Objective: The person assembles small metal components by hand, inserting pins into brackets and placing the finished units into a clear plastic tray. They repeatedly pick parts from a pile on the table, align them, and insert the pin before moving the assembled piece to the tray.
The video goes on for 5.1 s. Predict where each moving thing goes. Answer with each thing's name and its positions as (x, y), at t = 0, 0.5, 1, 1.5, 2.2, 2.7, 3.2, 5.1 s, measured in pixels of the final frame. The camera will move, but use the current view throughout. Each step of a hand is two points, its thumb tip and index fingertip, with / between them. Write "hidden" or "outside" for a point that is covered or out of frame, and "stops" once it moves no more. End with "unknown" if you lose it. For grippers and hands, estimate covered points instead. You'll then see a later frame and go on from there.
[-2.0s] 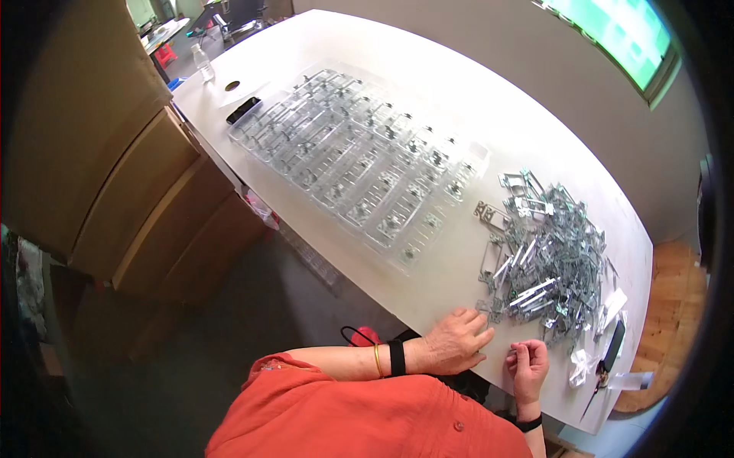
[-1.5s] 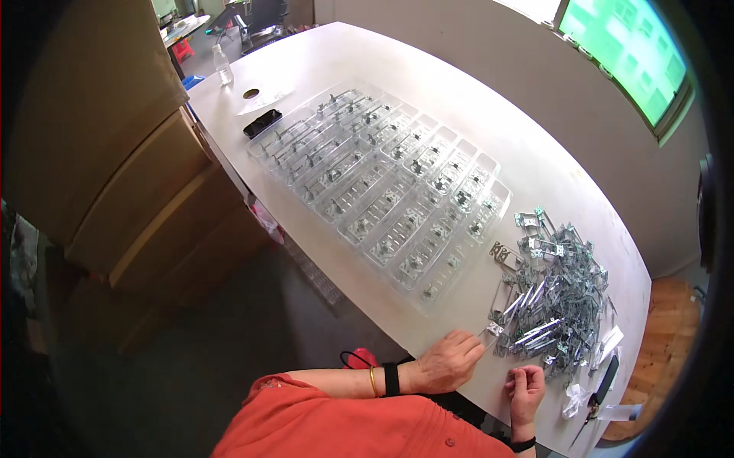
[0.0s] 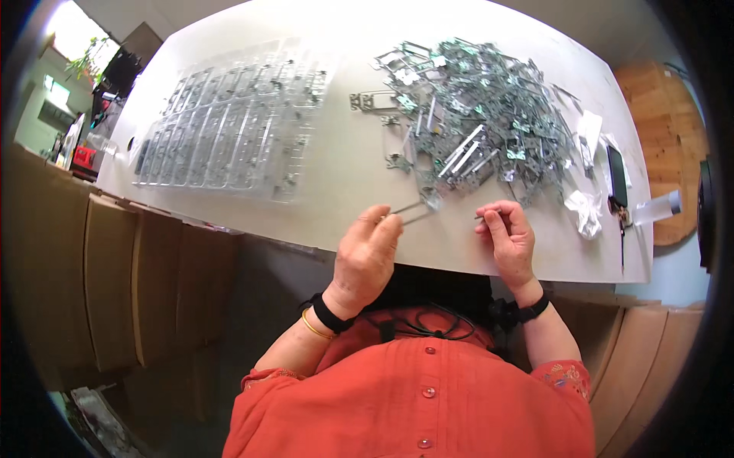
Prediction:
metal frame bracket: (409, 212) (443, 223) (442, 230) (443, 230) (443, 229) (442, 230) (443, 229) hidden
left hand: (394, 228)/(393, 215) (419, 240)/(425, 216) (419, 248)/(419, 213) stops
right hand: (490, 215)/(488, 210) (486, 217)/(486, 211) (480, 215)/(481, 209) (476, 216)/(479, 210) (474, 213)/(478, 211) (473, 214)/(477, 211) (473, 214)/(476, 210) (474, 226)/(479, 221)

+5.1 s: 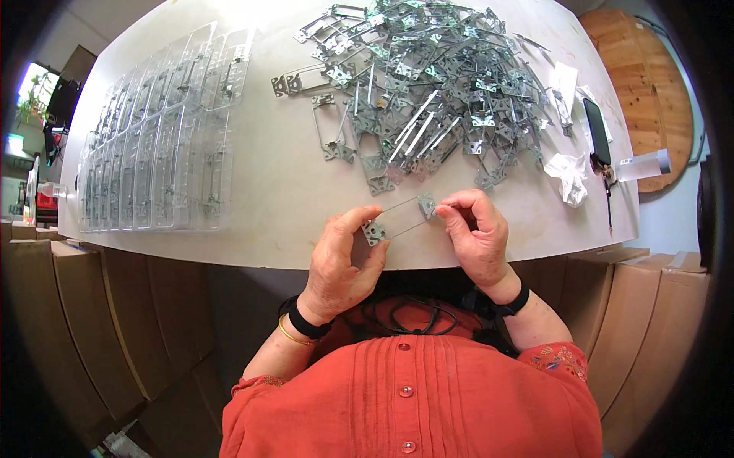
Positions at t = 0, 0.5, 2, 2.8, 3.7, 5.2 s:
metal frame bracket: hidden (401, 218) (404, 222) (407, 241) (421, 215) (428, 223)
small metal pin: (436, 210) (436, 209) hidden (430, 225) (441, 222) (438, 208)

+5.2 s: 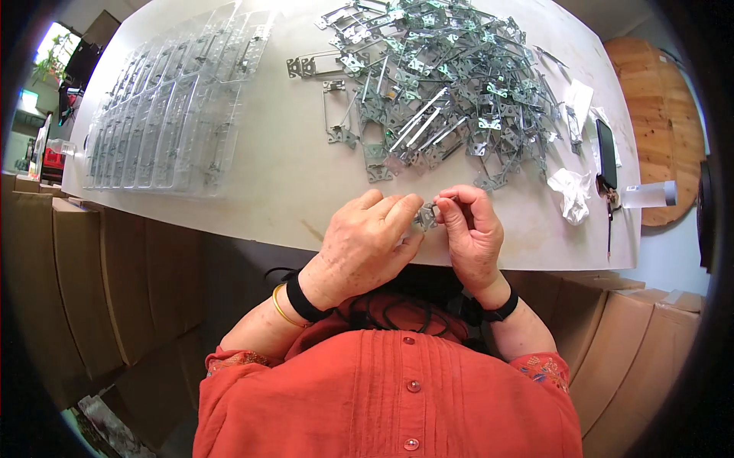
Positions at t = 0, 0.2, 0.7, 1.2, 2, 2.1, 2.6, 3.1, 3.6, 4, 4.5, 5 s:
metal frame bracket: (422, 218) (422, 218) (420, 218) (419, 218) (412, 213) (412, 213) (412, 212) (411, 213) (411, 213) (413, 216) (418, 223) (386, 219)
small metal pin: (435, 204) (436, 202) (433, 205) (432, 206) (431, 215) (431, 215) (428, 216) (426, 217) (428, 217) (431, 213) (432, 208) hidden
left hand: (410, 236)/(419, 202) (410, 237)/(420, 199) (409, 238)/(417, 199) (409, 237)/(416, 197) (405, 231)/(408, 190) (405, 230)/(408, 189) (406, 231)/(409, 188) (405, 232)/(408, 189) (404, 232)/(407, 190) (403, 234)/(408, 193) (418, 236)/(428, 192) (380, 237)/(378, 202)
right hand: (441, 204)/(443, 196) (440, 204)/(442, 196) (437, 207)/(441, 199) (436, 207)/(440, 199) (438, 212)/(442, 205) (438, 212)/(441, 206) (433, 213)/(439, 207) (430, 216)/(438, 210) (433, 214)/(441, 210) (444, 209)/(445, 203) (460, 202)/(460, 199) (459, 202)/(460, 200)

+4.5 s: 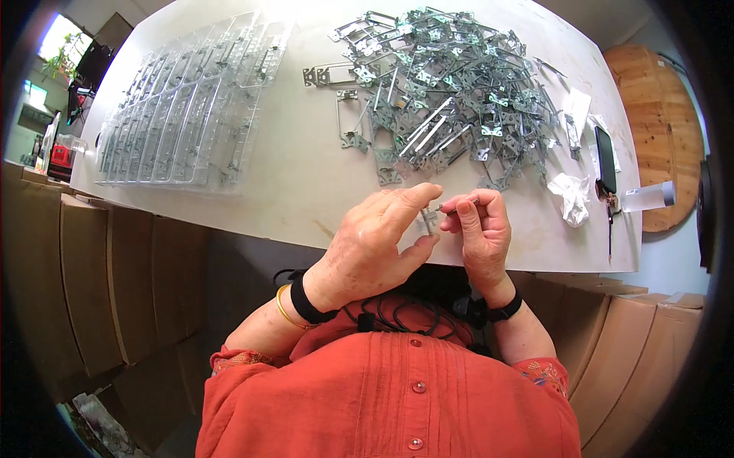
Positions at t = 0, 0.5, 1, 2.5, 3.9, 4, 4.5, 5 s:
metal frame bracket: (425, 221) (395, 220) (394, 218) (115, 160) (167, 64) (170, 64) (176, 63) (166, 66)
left hand: (426, 235)/(435, 191) (389, 237)/(388, 203) (381, 228)/(379, 203) (111, 171)/(109, 175) (157, 72)/(156, 76) (159, 73)/(158, 77) (163, 71)/(164, 74) (154, 80)/(162, 75)
right hand: (465, 203)/(465, 201) (463, 204)/(464, 203) (465, 202)/(466, 202) (477, 180)/(479, 186) (466, 189)/(471, 192) stops

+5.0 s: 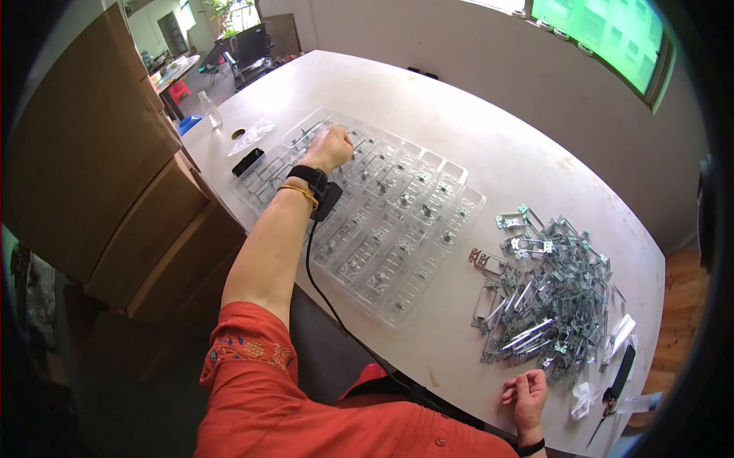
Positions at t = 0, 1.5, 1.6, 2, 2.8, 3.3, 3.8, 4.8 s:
left hand: (342, 148)/(349, 148) (464, 351)/(470, 344) (467, 358)/(473, 352) (467, 357)/(470, 349) (462, 369)/(472, 350) (457, 366)/(470, 350) (472, 364)/(483, 349) (516, 347)/(516, 344)
right hand: (522, 374)/(523, 377) (523, 372)/(524, 374) (522, 372)/(524, 374) (517, 387)/(520, 388) (527, 392)/(530, 393) (521, 393)/(525, 394) (509, 395)/(517, 394) (504, 394)/(511, 393)

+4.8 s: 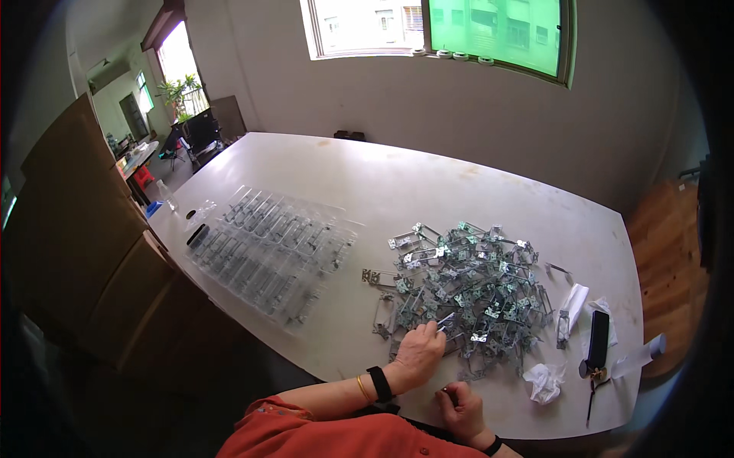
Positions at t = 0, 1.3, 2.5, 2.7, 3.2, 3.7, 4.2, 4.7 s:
metal frame bracket: hidden (443, 326) (392, 372) (389, 370) (388, 373) (389, 374) (393, 391) (396, 385)
left hand: (437, 347)/(435, 345) (436, 351)/(435, 348) (374, 363)/(374, 362) (366, 357)/(369, 355) (355, 352)/(364, 350) (371, 365)/(371, 359) (381, 377)/(380, 376) (381, 376)/(380, 376)
right hand: (439, 394)/(446, 392) (445, 389)/(451, 388) (454, 386)/(458, 387) (451, 387)/(457, 388) (448, 389)/(454, 390) (449, 389)/(455, 390) (457, 388)/(460, 384) (442, 392)/(445, 385)

